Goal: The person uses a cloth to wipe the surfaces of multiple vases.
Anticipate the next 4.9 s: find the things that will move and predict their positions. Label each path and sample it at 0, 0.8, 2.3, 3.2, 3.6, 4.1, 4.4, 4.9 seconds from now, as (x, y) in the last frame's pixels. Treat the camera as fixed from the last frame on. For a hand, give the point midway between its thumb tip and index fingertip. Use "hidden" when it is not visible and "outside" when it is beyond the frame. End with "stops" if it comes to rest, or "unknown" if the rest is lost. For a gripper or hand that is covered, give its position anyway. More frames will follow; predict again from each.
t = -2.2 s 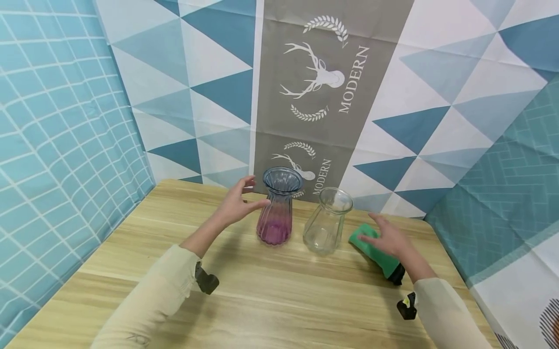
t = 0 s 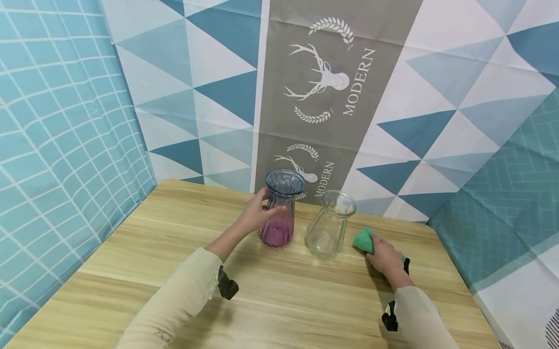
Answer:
green cloth with black trim: (376, 248) (386, 249) (379, 245) (343, 244) (324, 237) (310, 230) (303, 225) (296, 228)
right hand: (367, 246) (383, 238) (376, 230) (336, 229) (318, 222) (306, 213) (302, 208) (290, 211)

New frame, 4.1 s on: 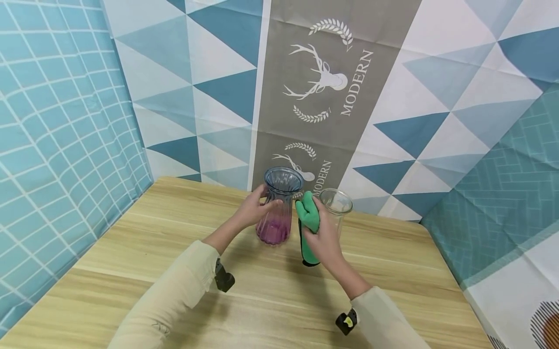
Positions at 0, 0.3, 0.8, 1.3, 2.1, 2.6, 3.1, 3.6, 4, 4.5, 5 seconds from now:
green cloth with black trim: (308, 227) (301, 222) (294, 225) (296, 241) (295, 226) (296, 241) (299, 238) (294, 226) (295, 236) (300, 244) (299, 222)
right hand: (304, 211) (300, 206) (289, 208) (287, 225) (292, 208) (291, 223) (291, 220) (290, 207) (288, 216) (291, 223) (294, 203)

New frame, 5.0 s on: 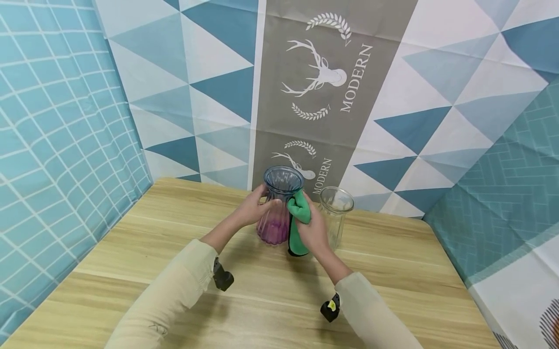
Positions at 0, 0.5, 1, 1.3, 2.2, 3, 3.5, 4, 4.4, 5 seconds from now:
green cloth with black trim: (299, 222) (298, 235) (302, 236) (298, 223) (301, 246) (301, 229) (301, 244) (304, 251) (304, 234) (301, 229)
right hand: (294, 203) (290, 217) (294, 218) (293, 202) (290, 224) (292, 204) (288, 224) (289, 231) (294, 212) (292, 207)

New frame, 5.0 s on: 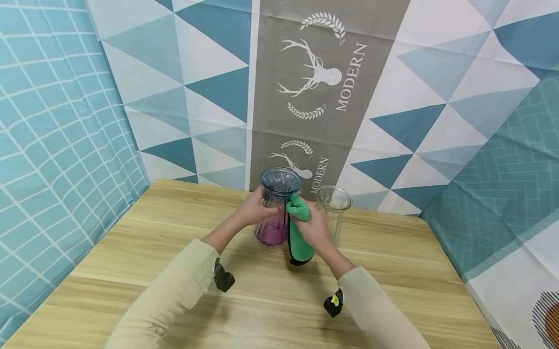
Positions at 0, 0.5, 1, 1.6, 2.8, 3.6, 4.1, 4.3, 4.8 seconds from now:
green cloth with black trim: (299, 229) (299, 242) (302, 248) (301, 226) (302, 247) (301, 224) (301, 234) (301, 241) (301, 232)
right hand: (289, 207) (288, 222) (288, 229) (292, 202) (288, 226) (291, 202) (288, 217) (288, 223) (290, 212)

